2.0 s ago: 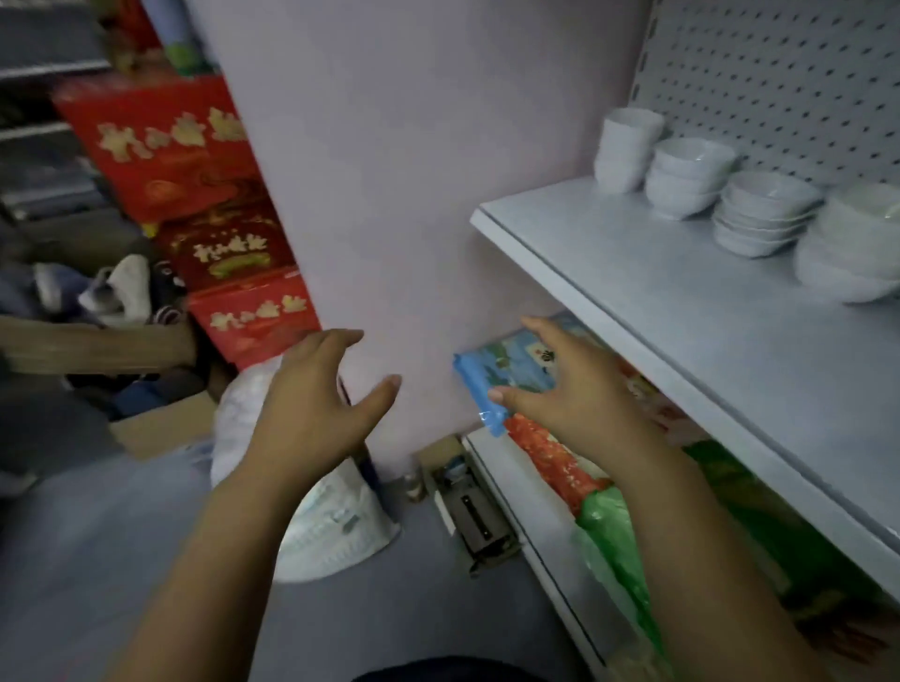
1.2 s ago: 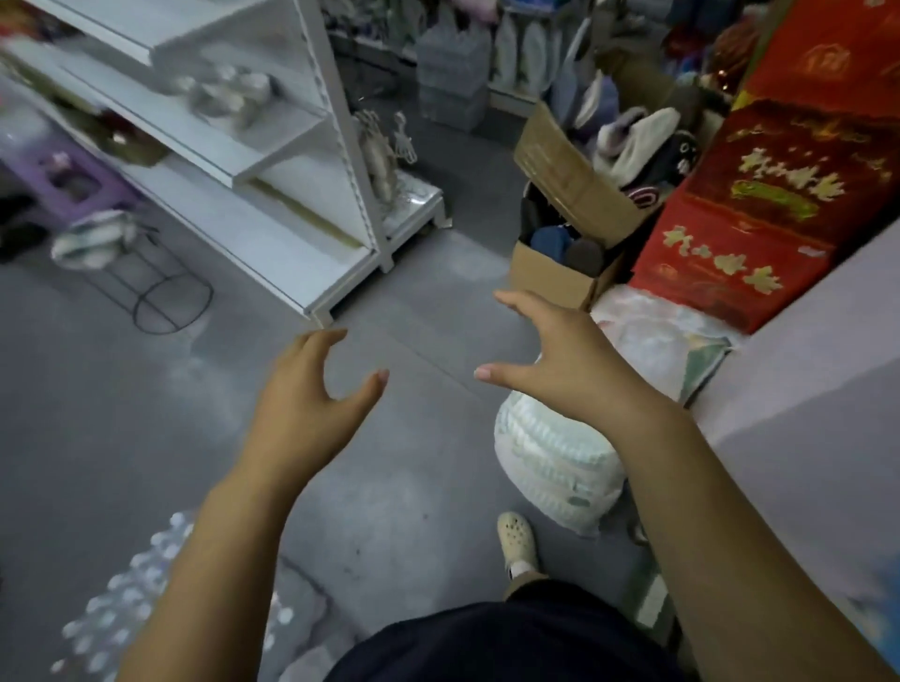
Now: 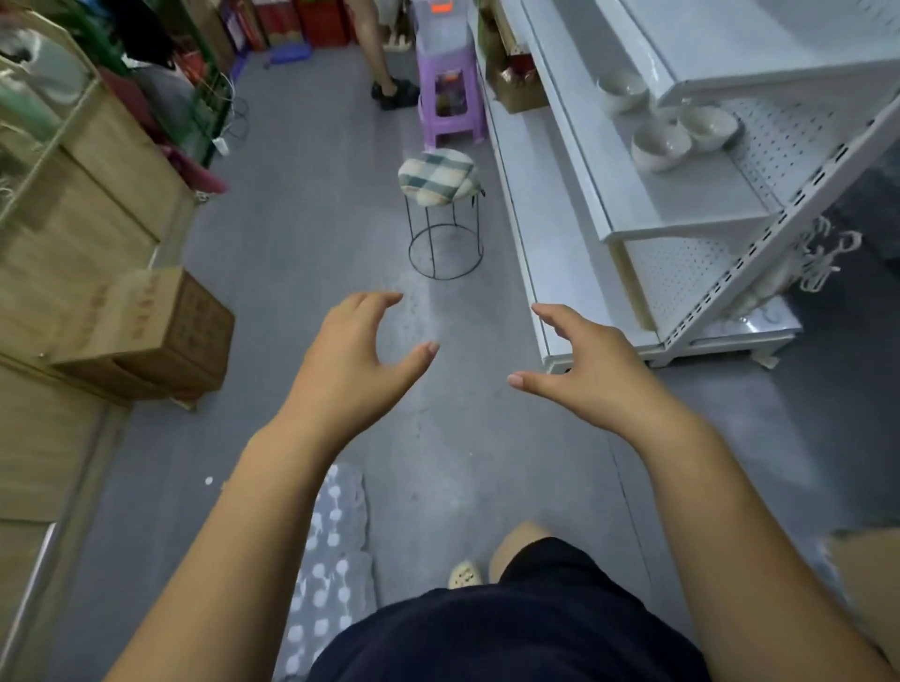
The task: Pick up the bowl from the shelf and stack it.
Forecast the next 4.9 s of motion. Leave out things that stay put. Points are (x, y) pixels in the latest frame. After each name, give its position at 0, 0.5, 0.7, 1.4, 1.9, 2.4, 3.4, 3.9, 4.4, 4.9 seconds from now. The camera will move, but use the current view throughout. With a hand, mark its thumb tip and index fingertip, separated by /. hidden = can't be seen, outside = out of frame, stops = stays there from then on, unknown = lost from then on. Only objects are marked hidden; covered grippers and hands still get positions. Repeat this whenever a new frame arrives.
white ceramic bowl: (661, 146) (661, 146) (661, 146) (661, 146) (661, 146) (661, 146) (661, 146) (661, 146) (659, 148) (646, 118)
left hand: (431, 342)/(399, 292) (418, 169)/(388, 144) (420, 129)/(388, 106) (436, 9)/outside (501, 45)/(509, 32) (535, 70)/(551, 60) (593, 86)/(618, 81) (594, 94)/(612, 82) (598, 92)/(630, 77) (591, 85)/(629, 76)
right hand: (511, 375)/(534, 300) (482, 174)/(495, 120) (480, 123)/(484, 76) (472, 48)/(508, 18) (523, 74)/(567, 59) (540, 103)/(579, 100) (602, 90)/(616, 97) (613, 95)/(625, 103) (644, 127)/(646, 143) (630, 100)/(625, 113)

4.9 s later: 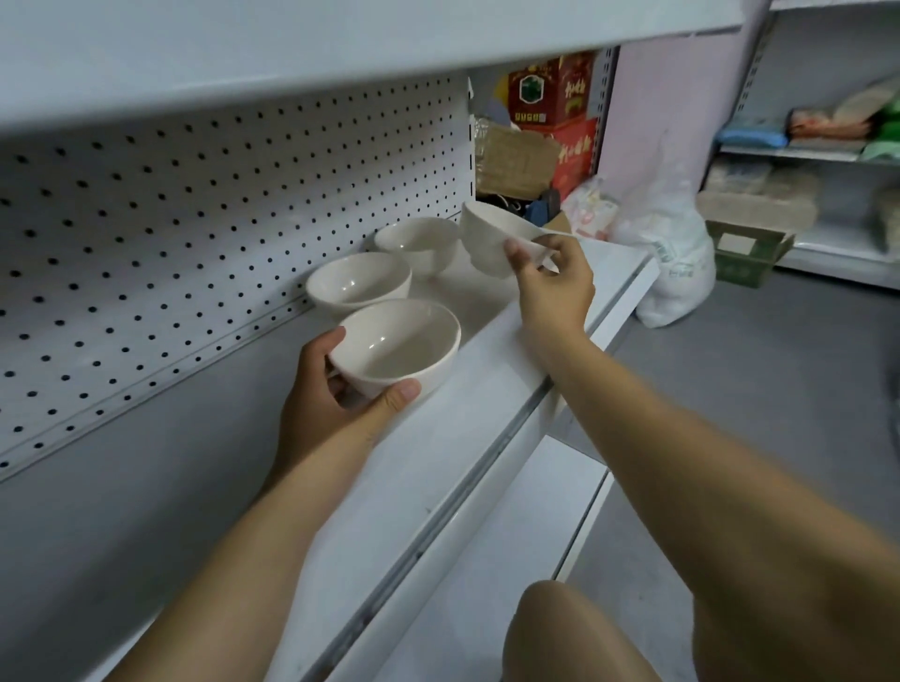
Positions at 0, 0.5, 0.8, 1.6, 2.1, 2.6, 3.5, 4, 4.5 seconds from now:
white ceramic bowl: (397, 350) (393, 354) (413, 375) (420, 375) (484, 316) (501, 310) (463, 342) stops
white ceramic bowl: (503, 239) (414, 267) (398, 309) (419, 327) (480, 283) (486, 278) (452, 302) (455, 325) (452, 329)
white ceramic bowl: (359, 283) (359, 283) (359, 283) (359, 283) (359, 283) (358, 287) (374, 223) (434, 269) (438, 285)
left hand: (417, 389)/(355, 328) (408, 385)/(368, 336) (395, 373)/(381, 340) (392, 360)/(388, 335) (361, 346)/(358, 324) (409, 323)/(362, 291) (391, 261)/(368, 256) (440, 291)/(416, 285) (440, 310)/(404, 260)
right hand: (512, 239)/(532, 245) (452, 282)/(468, 275) (428, 326)/(449, 313) (430, 368)/(460, 289) (466, 315)/(508, 252) (473, 311)/(528, 246) (469, 345)/(499, 254) (473, 338)/(486, 285) (474, 333)/(489, 294)

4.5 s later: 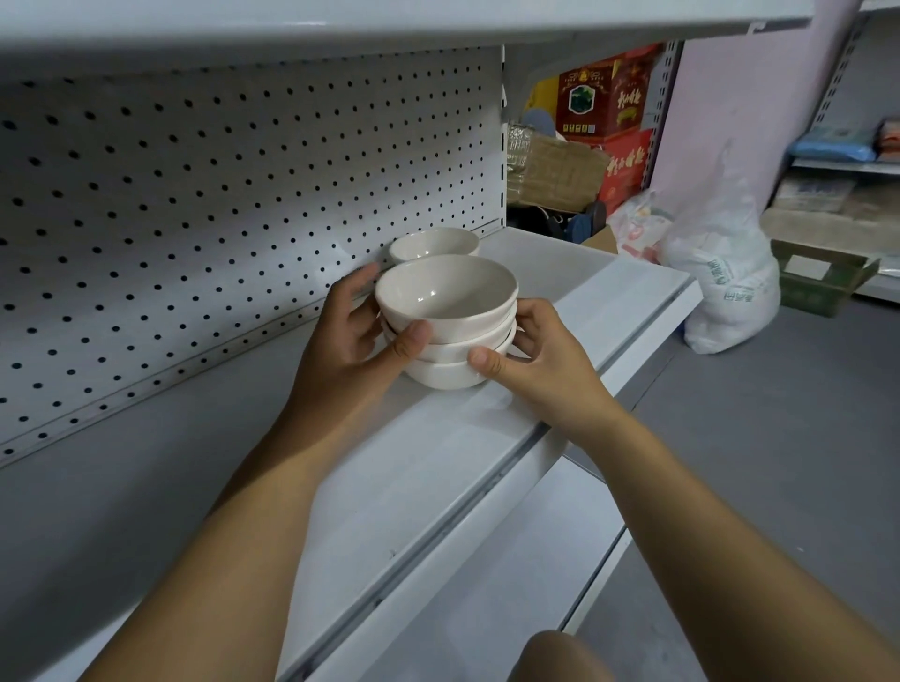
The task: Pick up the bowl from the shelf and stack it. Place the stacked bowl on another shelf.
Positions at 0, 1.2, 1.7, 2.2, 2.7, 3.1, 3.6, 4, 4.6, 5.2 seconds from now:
white ceramic bowl: (450, 373) (353, 363) (349, 362) (360, 359) (354, 361) (359, 361) (363, 358) (377, 373) (711, 445) outside
white ceramic bowl: (450, 350) (349, 342) (345, 340) (357, 339) (351, 341) (355, 340) (358, 336) (376, 348) (706, 407) outside
white ceramic bowl: (446, 301) (320, 299) (327, 291) (344, 288) (344, 312) (345, 312) (338, 313) (357, 330) outside outside
white ceramic bowl: (433, 245) (432, 258) (442, 236) (377, 203) (339, 257) (343, 274) (343, 270) (366, 283) (726, 292) outside
left hand: (427, 331)/(397, 274) (290, 281)/(314, 278) (284, 275)/(314, 274) (282, 278)/(317, 268) (281, 273)/(322, 263) (298, 275)/(320, 270) (306, 281)/(317, 278) (333, 297)/(337, 301) (714, 331)/(604, 313) outside
right hand: (469, 357)/(495, 314) (431, 278)/(457, 254) (444, 253)/(470, 244) (406, 232)/(434, 201) (371, 283)/(389, 239) (378, 284)/(380, 241) (377, 272)/(401, 216) (383, 370)/(415, 259) (715, 456)/(763, 261) outside

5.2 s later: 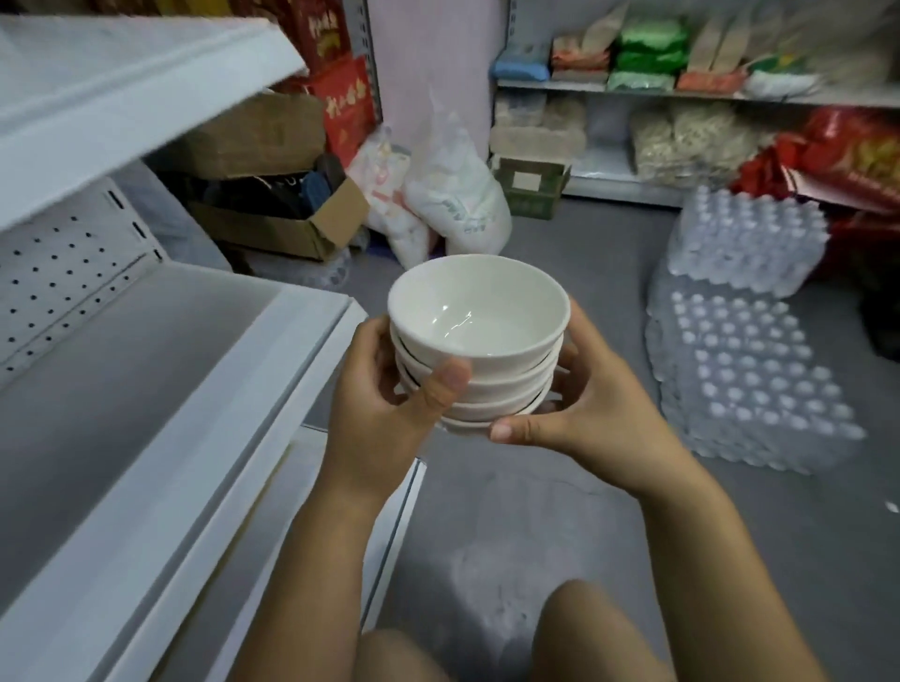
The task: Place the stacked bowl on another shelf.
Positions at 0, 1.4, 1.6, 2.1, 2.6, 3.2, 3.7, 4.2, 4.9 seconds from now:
white ceramic bowl: (475, 419) outside outside outside outside outside outside outside outside
white ceramic bowl: (477, 404) outside outside outside outside outside outside outside outside
white ceramic bowl: (477, 382) outside outside outside outside outside outside outside outside
white ceramic bowl: (478, 316) outside outside outside outside outside outside outside outside
left hand: (467, 358)/(423, 309) outside outside outside outside outside outside outside outside
right hand: (493, 433)/(525, 285) outside outside outside outside outside outside outside outside

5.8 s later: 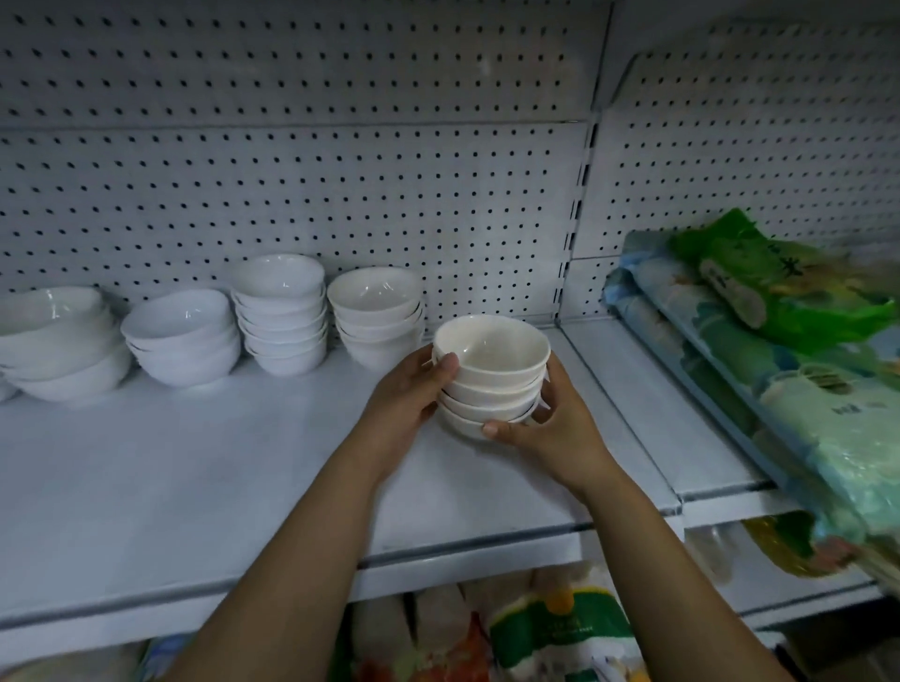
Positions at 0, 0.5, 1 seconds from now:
white ceramic bowl: (487, 423) (483, 362) (477, 346)
white ceramic bowl: (488, 405) (483, 346) (477, 330)
white ceramic bowl: (489, 388) (484, 331) (478, 317)
white ceramic bowl: (491, 352) (484, 306) (477, 291)
left hand: (461, 359)/(464, 347) (416, 439)/(371, 414) (407, 441)/(369, 419)
right hand: (488, 435)/(518, 348) (470, 372)/(509, 307) (457, 351)/(512, 294)

